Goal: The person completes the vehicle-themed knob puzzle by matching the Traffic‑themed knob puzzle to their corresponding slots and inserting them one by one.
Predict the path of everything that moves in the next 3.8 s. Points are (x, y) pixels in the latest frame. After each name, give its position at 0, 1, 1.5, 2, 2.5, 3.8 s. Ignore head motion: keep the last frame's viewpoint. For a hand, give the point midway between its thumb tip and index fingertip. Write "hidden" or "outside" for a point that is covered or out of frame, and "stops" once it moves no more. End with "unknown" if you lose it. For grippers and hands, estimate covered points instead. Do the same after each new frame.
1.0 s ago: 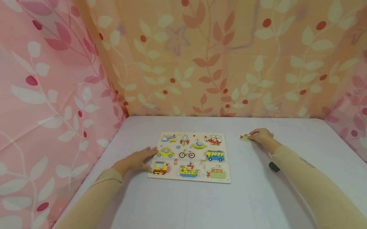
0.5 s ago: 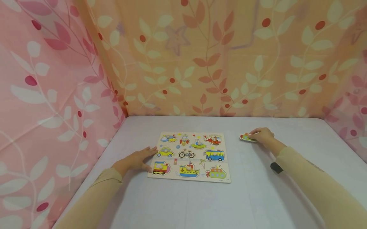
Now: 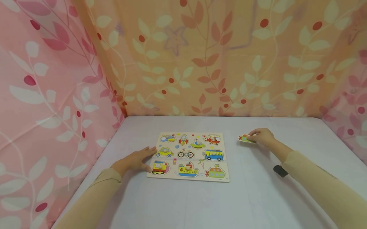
green submarine puzzle piece: (247, 139) (243, 148) (240, 152) (237, 155) (233, 158) (222, 169)
right hand: (249, 137) (243, 146) (241, 151) (237, 154) (233, 157) (222, 167)

